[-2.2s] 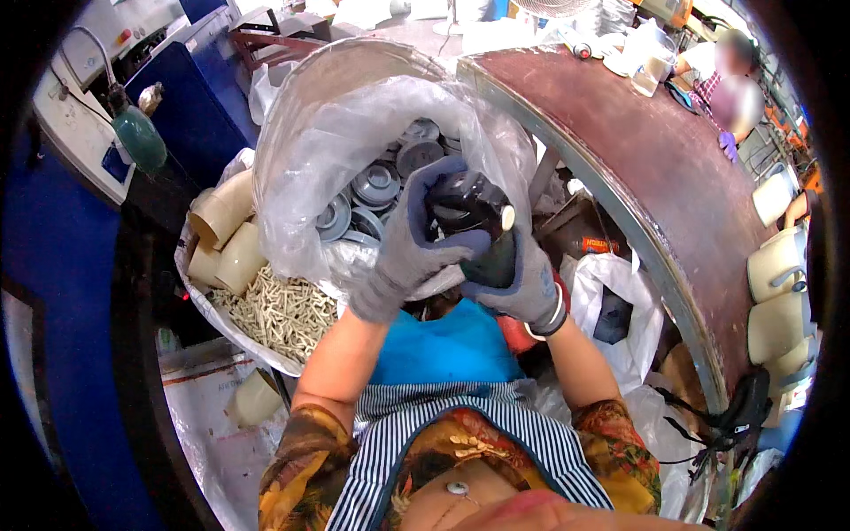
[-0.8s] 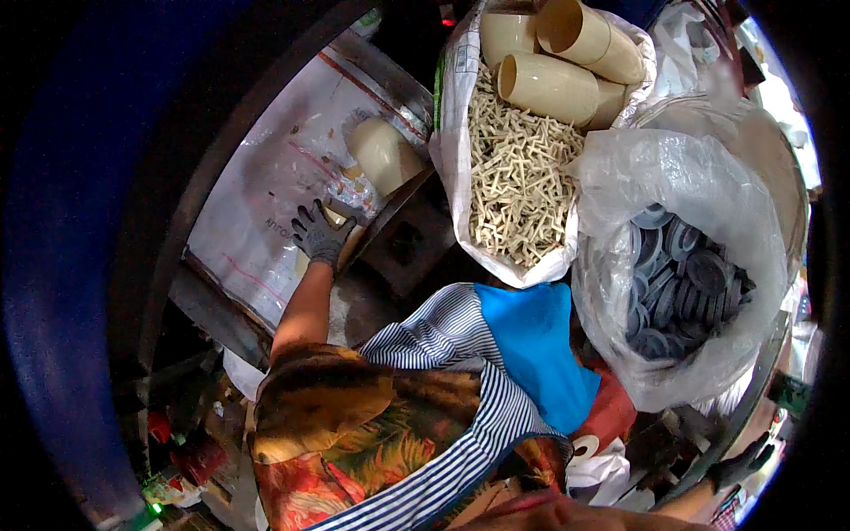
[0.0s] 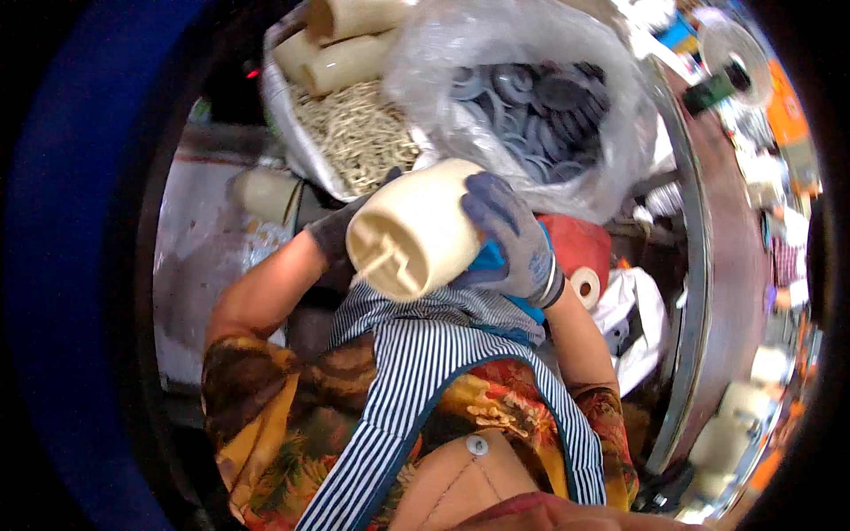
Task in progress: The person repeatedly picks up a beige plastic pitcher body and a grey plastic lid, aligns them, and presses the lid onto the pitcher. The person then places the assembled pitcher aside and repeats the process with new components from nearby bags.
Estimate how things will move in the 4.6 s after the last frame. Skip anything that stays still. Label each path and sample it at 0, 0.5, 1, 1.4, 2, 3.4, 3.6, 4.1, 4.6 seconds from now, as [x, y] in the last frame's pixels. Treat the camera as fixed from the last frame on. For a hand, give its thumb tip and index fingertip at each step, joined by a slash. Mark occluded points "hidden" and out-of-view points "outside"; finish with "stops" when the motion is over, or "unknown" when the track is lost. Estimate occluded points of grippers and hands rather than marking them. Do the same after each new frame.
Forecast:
beige plastic pitcher body: [418, 228] [521, 244] [505, 247] [502, 247] [550, 317] [491, 277] [492, 269] [495, 282] [500, 280]
grey pitcher top with spout and handle: hidden hidden hidden hidden hidden [514, 334] [518, 340] [554, 227] [540, 229]
left hand: [417, 198]/[436, 193] [508, 282]/[533, 256] [512, 296]/[530, 269] [447, 143]/[450, 109] [528, 217]/[536, 220] [507, 238]/[521, 228] [511, 231]/[522, 218] [518, 209]/[527, 220] [534, 216]/[535, 214]
right hand: [463, 285]/[468, 205] [504, 296]/[557, 231] [486, 294]/[539, 240] [483, 296]/[546, 243] [557, 383]/[563, 377] [534, 343]/[545, 324] [535, 357]/[544, 340] [590, 228]/[578, 227] [560, 257]/[574, 217]

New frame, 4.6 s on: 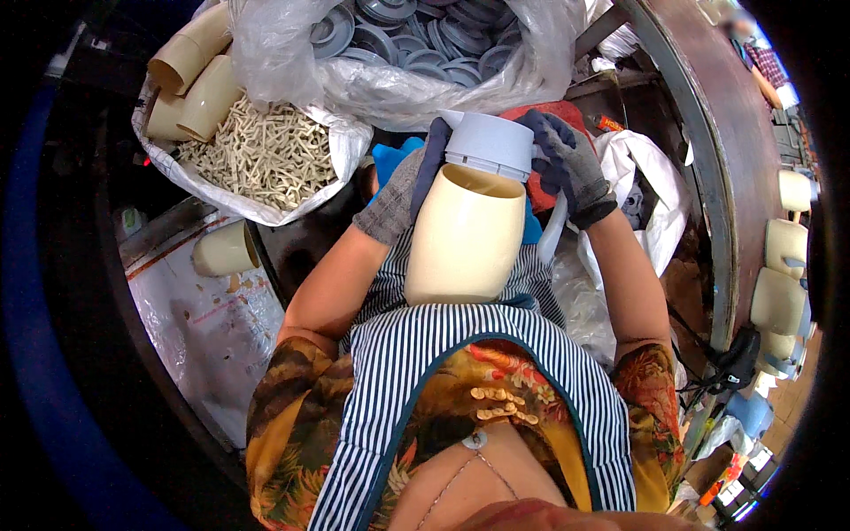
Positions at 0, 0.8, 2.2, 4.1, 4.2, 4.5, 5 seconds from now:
beige plastic pitcher body: [465, 236] [562, 253] [649, 153] [380, 135] [389, 146] [397, 189] [447, 228]
grey pitcher top with spout and handle: [489, 146] [478, 166] [592, 120] [302, 207] [305, 216] [307, 239] [315, 248]
round grey pitcher base cap: hidden hidden hidden [517, 194] [520, 194] [516, 198] [538, 179]
cream ring-shaped tapping block: [576, 179] [576, 179] [670, 133] [571, 176] stops
left hand: [465, 145]/[472, 134] [480, 165]/[481, 155] [582, 160]/[585, 87] [271, 177]/[279, 165] [279, 184]/[282, 171] [282, 210]/[292, 196] [306, 213]/[306, 188]
right hand: [528, 167]/[521, 114] [518, 161]/[513, 132] [686, 149]/[693, 124] [528, 192]/[521, 159] [527, 199]/[524, 163] [518, 214]/[513, 179] [534, 201]/[539, 148]

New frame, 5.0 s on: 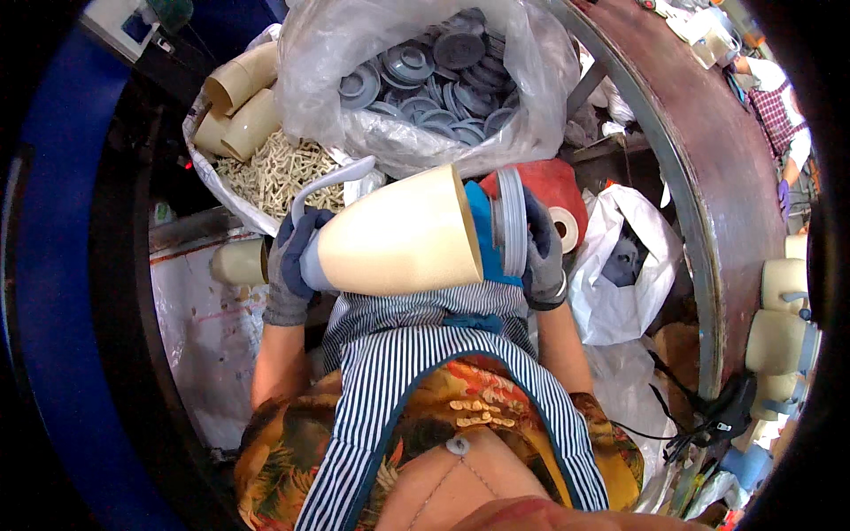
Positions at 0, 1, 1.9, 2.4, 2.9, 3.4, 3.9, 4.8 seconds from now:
beige plastic pitcher body: [400, 234] [221, 341] [176, 310] [742, 208] [748, 189] [754, 162] hidden hidden
beige plastic pitcher body: [240, 262] [240, 262] [240, 262] [245, 276] [260, 259] [438, 274] [392, 288] [420, 272]
grey pitcher top with spout and handle: [315, 259] [397, 213] [304, 260] hidden hidden hidden hidden hidden
left hand: [313, 229]/[316, 209] [373, 235]/[357, 181] [308, 230]/[305, 201] [217, 253]/[203, 269] [260, 296]/[239, 278] [423, 300]/[440, 262] [329, 153]/[334, 173] [278, 151]/[286, 143]
right hand: [506, 241]/[513, 194] [488, 232]/[486, 175] [444, 252]/[468, 170] [647, 223]/[669, 197] [556, 236]/[577, 171] [436, 327]/[458, 230] [403, 340]/[420, 232] [420, 305]/[436, 198]

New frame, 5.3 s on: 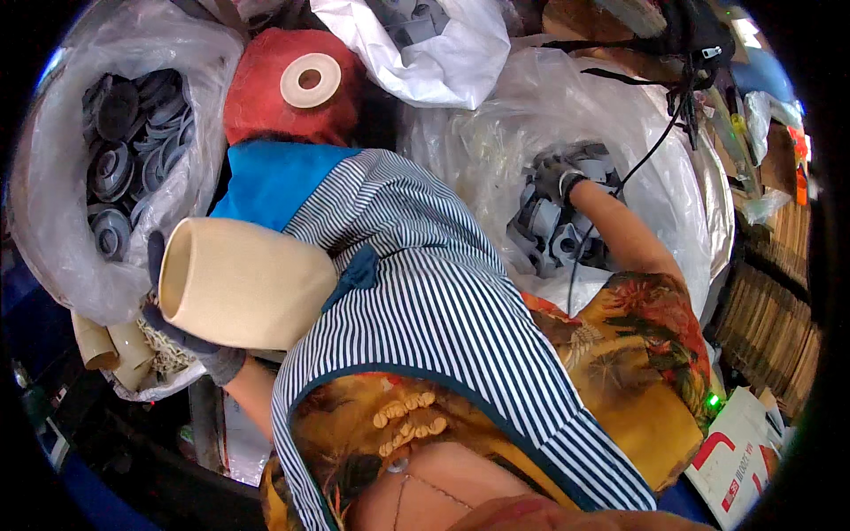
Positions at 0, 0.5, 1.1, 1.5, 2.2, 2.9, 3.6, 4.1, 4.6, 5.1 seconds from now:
beige plastic pitcher body: [247, 284] [257, 278] [251, 267] [235, 268] [240, 267] [261, 268] [274, 258] [263, 267] [205, 126] [213, 118]
grey pitcher top with spout and handle: hidden [504, 145] [186, 189] [199, 190] [204, 190] [214, 202] [219, 201] [197, 226] [210, 62] [224, 61]
cream ring-shaped tapping block: [309, 80] [309, 80] [309, 80] [309, 80] [309, 80] [309, 80] [309, 80] [300, 84] outside [124, 62]
left hand: [145, 303]/[162, 241] [177, 290]/[179, 244] [179, 236]/[201, 203] [153, 232]/[198, 188] [167, 220]/[203, 188] [194, 223]/[210, 195] [213, 221]/[218, 199] [181, 248]/[191, 226] [256, 82]/[187, 58] [255, 84]/[189, 62]
right hand: [540, 188]/[535, 172] [511, 138]/[505, 115] [188, 153]/[212, 158] [197, 146]/[215, 153] [217, 144]/[219, 142] [235, 164]/[234, 152] [230, 166]/[234, 152] [285, 116]/[272, 74] outside unknown

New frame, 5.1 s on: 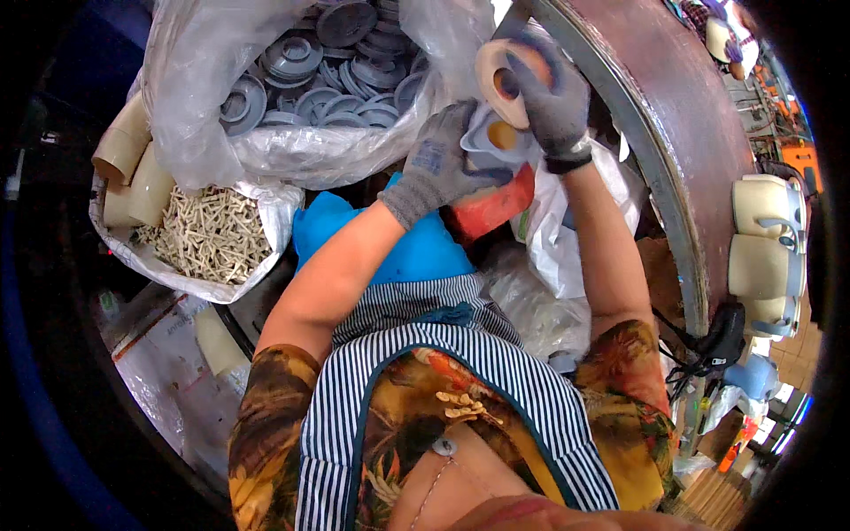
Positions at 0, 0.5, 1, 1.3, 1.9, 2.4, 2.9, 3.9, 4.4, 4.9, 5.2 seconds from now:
beige plastic pitcher body: [483, 186] [463, 179] [189, 203] [186, 235] [205, 334] [231, 454] [264, 463] [300, 368] [289, 434] [330, 425] [311, 465]
grey pitcher top with spout and handle: [497, 137] [506, 111] [203, 287] [206, 303] [222, 319] [242, 336] [240, 338] [249, 318] [253, 326] [258, 355] [259, 336]
round grey pitcher base cap: hidden hidden hidden [405, 133] [440, 227] [410, 268] [437, 273] [415, 229] [435, 275] [459, 273] [454, 262]
cream ring-shaped tapping block: [511, 82] [508, 140] [505, 172] [503, 183] stops
left hand: [499, 179]/[473, 100] [507, 128]/[493, 98] [188, 287]/[177, 267] [190, 291]/[176, 272] [198, 309]/[186, 285] [198, 291]/[233, 282] [195, 294]/[219, 276] [215, 263]/[246, 265] [222, 268]/[249, 270] [214, 325]/[217, 293] [225, 305]/[225, 277]
right hand: [569, 55]/[562, 18] [504, 181]/[522, 155] [343, 121]/[340, 95] [426, 100]/[420, 77] [436, 232]/[431, 197] [410, 284]/[395, 234] [419, 284]/[414, 241] [450, 220]/[420, 174] [426, 298]/[410, 184] [471, 171]/[427, 140] [460, 279]/[422, 191]

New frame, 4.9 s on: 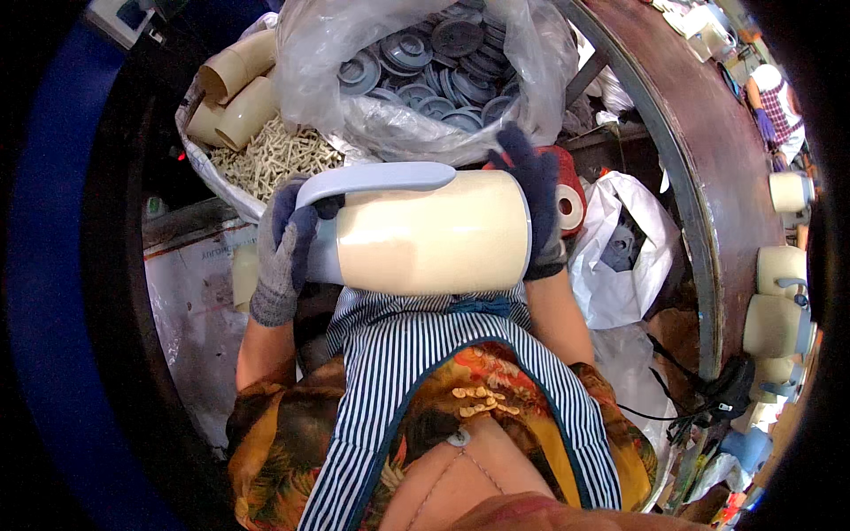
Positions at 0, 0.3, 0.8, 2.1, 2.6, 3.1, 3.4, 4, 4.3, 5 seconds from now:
beige plastic pitcher body: [433, 236] [433, 220] [445, 271] [753, 121] hidden hidden hidden hidden hidden hidden
beige plastic pitcher body: [246, 276] [246, 276] [246, 276] [445, 247] [340, 261] [368, 243] [354, 241] [376, 252] [397, 258] [446, 264]
grey pitcher top with spout and handle: [325, 248] [326, 242] [459, 183] hidden hidden hidden hidden hidden hidden hidden
grey pitcher top with spout and handle: hidden hidden hidden hidden hidden hidden hidden [601, 397] [570, 223] [522, 168]
left hand: [304, 199]/[312, 183] [311, 199]/[317, 182] [363, 206]/[355, 144] [465, 292]/[475, 254] [279, 159]/[295, 158] [389, 173]/[419, 165] [371, 161]/[418, 165] [398, 185]/[420, 173] [416, 195]/[428, 181] [448, 217]/[458, 191]
right hand: [550, 160]/[519, 135] [532, 223]/[511, 162] [515, 224]/[517, 165] [450, 294]/[486, 206] [422, 317]/[435, 221] [587, 285]/[595, 272] [575, 412]/[580, 420] [587, 403]/[609, 397] [564, 247]/[583, 231] [569, 175]/[553, 168]

